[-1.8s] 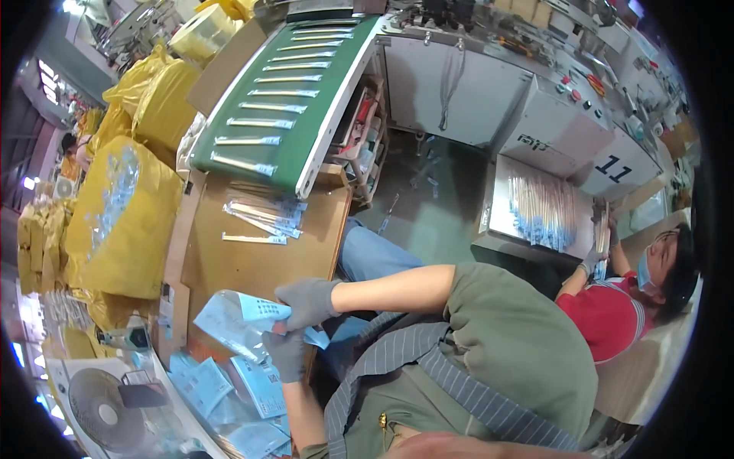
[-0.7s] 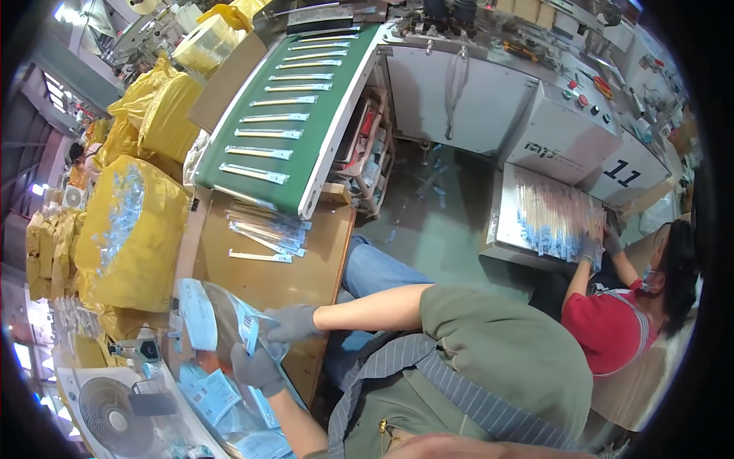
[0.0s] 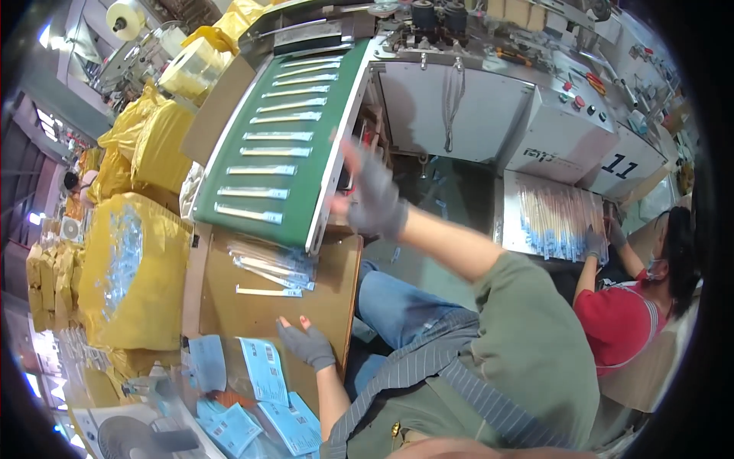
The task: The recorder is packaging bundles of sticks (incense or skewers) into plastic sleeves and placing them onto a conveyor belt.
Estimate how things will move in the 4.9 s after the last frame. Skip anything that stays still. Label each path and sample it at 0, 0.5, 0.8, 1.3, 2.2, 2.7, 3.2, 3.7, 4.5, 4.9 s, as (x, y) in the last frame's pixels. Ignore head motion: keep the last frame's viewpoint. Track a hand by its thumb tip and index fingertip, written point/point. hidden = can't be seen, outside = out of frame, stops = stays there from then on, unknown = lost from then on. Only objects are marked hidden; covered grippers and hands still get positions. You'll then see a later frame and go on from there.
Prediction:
right hand: (332, 203)/(335, 149) (344, 91)/(359, 55) (344, 56)/(353, 45) (285, 151)/(275, 131) (267, 56)/(262, 53) outside (352, 36)/(345, 28) (352, 266)/(338, 265) (261, 163)/(263, 143) (316, 77)/(325, 49)

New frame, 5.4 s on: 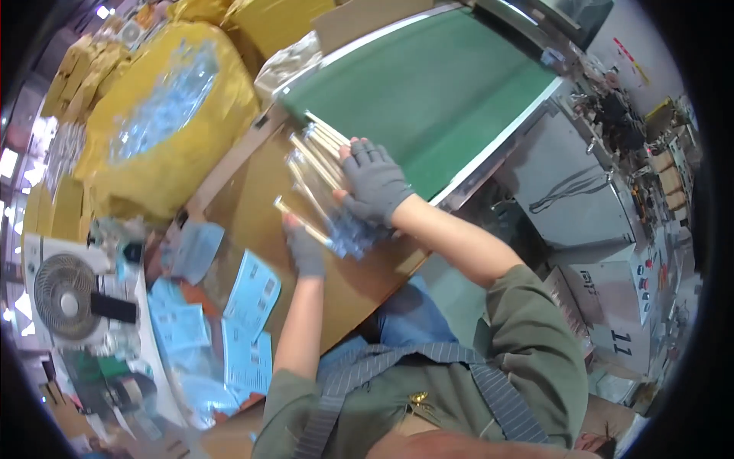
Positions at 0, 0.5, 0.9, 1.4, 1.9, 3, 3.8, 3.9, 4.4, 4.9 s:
blue and clear plastic sleeve: (227, 272) (227, 272) (227, 272) (227, 272) (225, 277) (316, 357) (211, 429) (210, 449) (269, 458) (241, 445)
bundle of wrapped sticks: (330, 189) (314, 222) (293, 250) (285, 265) (357, 375) (347, 371) (222, 443) (212, 437) (253, 454) hidden
left hand: (287, 216)/(293, 208) (272, 220)/(290, 209) (267, 224)/(291, 216) (313, 286)/(303, 252) (274, 309)/(258, 300) (355, 399)/(360, 388) (128, 414)/(167, 421) (158, 422)/(191, 410) (255, 457)/(263, 450) (283, 383)/(262, 365)
right hand: (336, 193)/(350, 146) (289, 192)/(322, 178) (267, 237)/(280, 228) (265, 300)/(267, 250) (326, 334)/(328, 336) (372, 388)/(367, 375) (145, 399)/(142, 402) outside outside (326, 368)/(322, 359)

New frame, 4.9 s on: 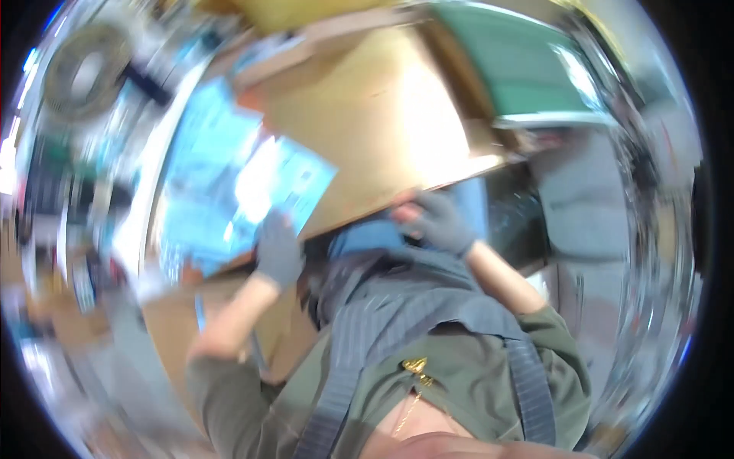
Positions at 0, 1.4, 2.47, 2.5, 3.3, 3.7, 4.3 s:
blue and clear plastic sleeve: (258, 184) (270, 175) (357, 161) (362, 160) (346, 118) (309, 89) (318, 89)
bundle of wrapped sticks: hidden (555, 86) (555, 86) (555, 86) (555, 86) (555, 86) (453, 100)
left hand: (297, 248)/(287, 215) (291, 195)/(279, 205) (376, 183)/(368, 183) (380, 179)/(373, 178) (364, 171)/(369, 154) (300, 146)/(299, 127) (393, 107)/(368, 90)
right hand: (406, 211)/(400, 204) (406, 194)/(401, 187) (406, 176)/(407, 174) (404, 180)/(405, 174) (342, 140)/(327, 122) (392, 77)/(398, 66) (434, 127)/(445, 112)

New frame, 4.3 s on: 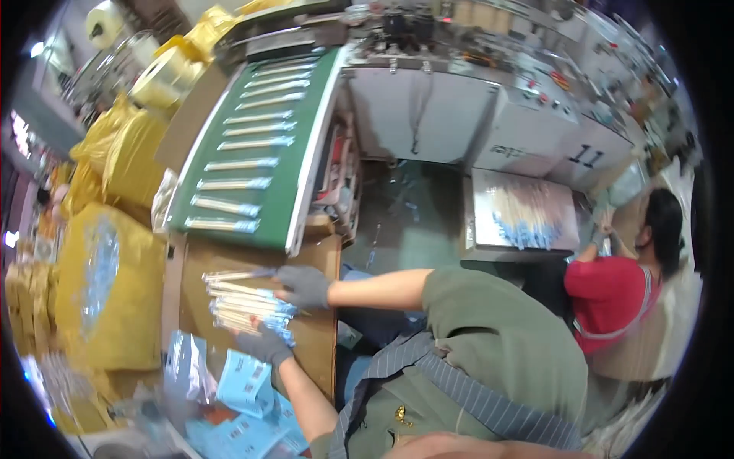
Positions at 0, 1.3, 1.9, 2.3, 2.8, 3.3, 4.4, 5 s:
bundle of wrapped sticks: (250, 308) (248, 292) stops
left hand: (251, 316)/(230, 325) (259, 306)/(235, 324) (263, 305)/(238, 324) (256, 309)/(234, 327) (249, 311)/(229, 326) (246, 309)/(226, 325) (246, 313)/(230, 329) (254, 310)/(233, 326)
right hand: (279, 299)/(269, 276) (329, 318)/(308, 281) (333, 316)/(309, 278) (328, 319)/(305, 282) (325, 322)/(301, 283) (322, 322)/(299, 282) (321, 325)/(296, 287) (327, 320)/(305, 283)

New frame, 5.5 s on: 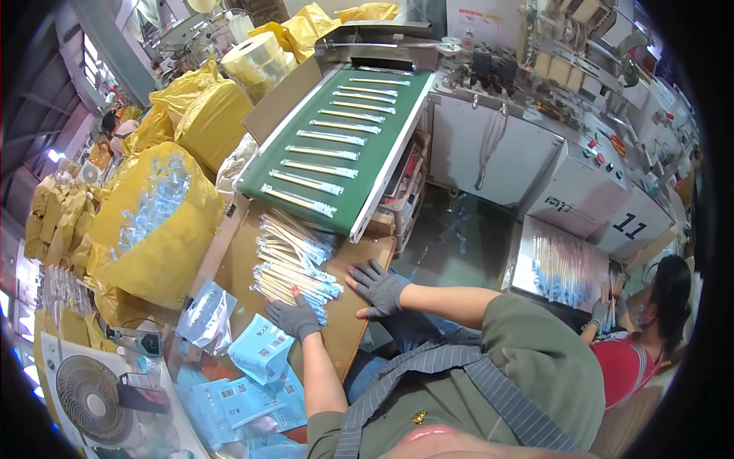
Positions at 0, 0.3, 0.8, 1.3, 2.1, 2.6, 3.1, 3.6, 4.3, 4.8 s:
blue and clear plastic sleeve: (235, 334) (235, 334) (235, 334) (235, 334) (235, 334) (235, 334) (258, 332) (335, 350) (243, 328) outside
bundle of wrapped sticks: (295, 266) (295, 266) (295, 266) (286, 273) (261, 280) (342, 351) (374, 362) (376, 366) (252, 334) outside
left hand: (293, 289)/(267, 298) (293, 294)/(265, 301) (298, 309)/(271, 309) (291, 291)/(269, 297) (281, 300)/(238, 280) (323, 340)/(327, 309) (278, 353)/(269, 348) (379, 393)/(373, 381) (203, 361)/(218, 356) outside
right hand: (359, 314)/(350, 276) (356, 287)/(344, 269) (380, 106)/(385, 88) (298, 253)/(288, 235) (265, 293)/(247, 275) (289, 342)/(264, 322) (315, 347)/(296, 348) (411, 369)/(397, 359) (225, 266)/(222, 268) outside

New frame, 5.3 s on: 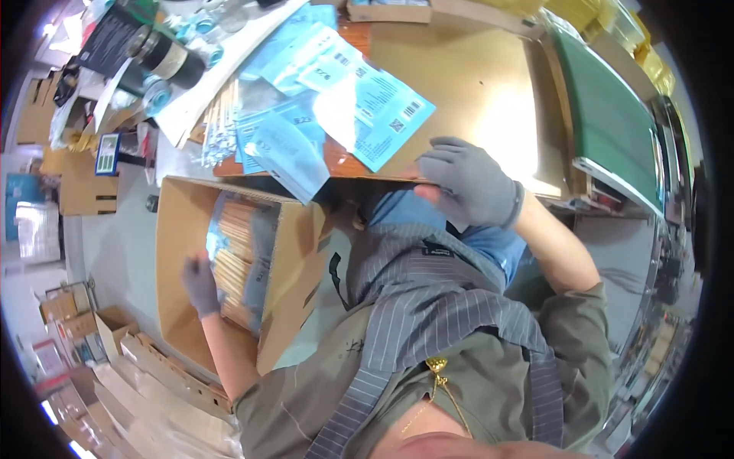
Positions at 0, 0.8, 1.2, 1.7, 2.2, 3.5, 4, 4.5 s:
blue and clear plastic sleeve: (327, 120) (337, 111) (409, 65) (449, 113) (467, 110) (440, 75) (429, 66) (418, 73)
bundle of wrapped sticks: hidden (648, 148) (648, 148) (648, 148) (648, 148) (648, 148) (648, 148) (555, 88)
left hand: (215, 255)/(215, 255) (371, 121)/(361, 113) (398, 109)/(401, 99) (466, 157)/(449, 138) (446, 125)/(435, 128) (404, 99)/(411, 83) (456, 136)/(458, 107) (500, 83)/(483, 74)
right hand: (423, 191)/(408, 171) (494, 189)/(489, 182) (502, 148)/(484, 155) (468, 127)/(465, 137) (468, 127)/(466, 143) (428, 99)/(435, 92) (517, 156)/(522, 141) (498, 107)/(504, 104)

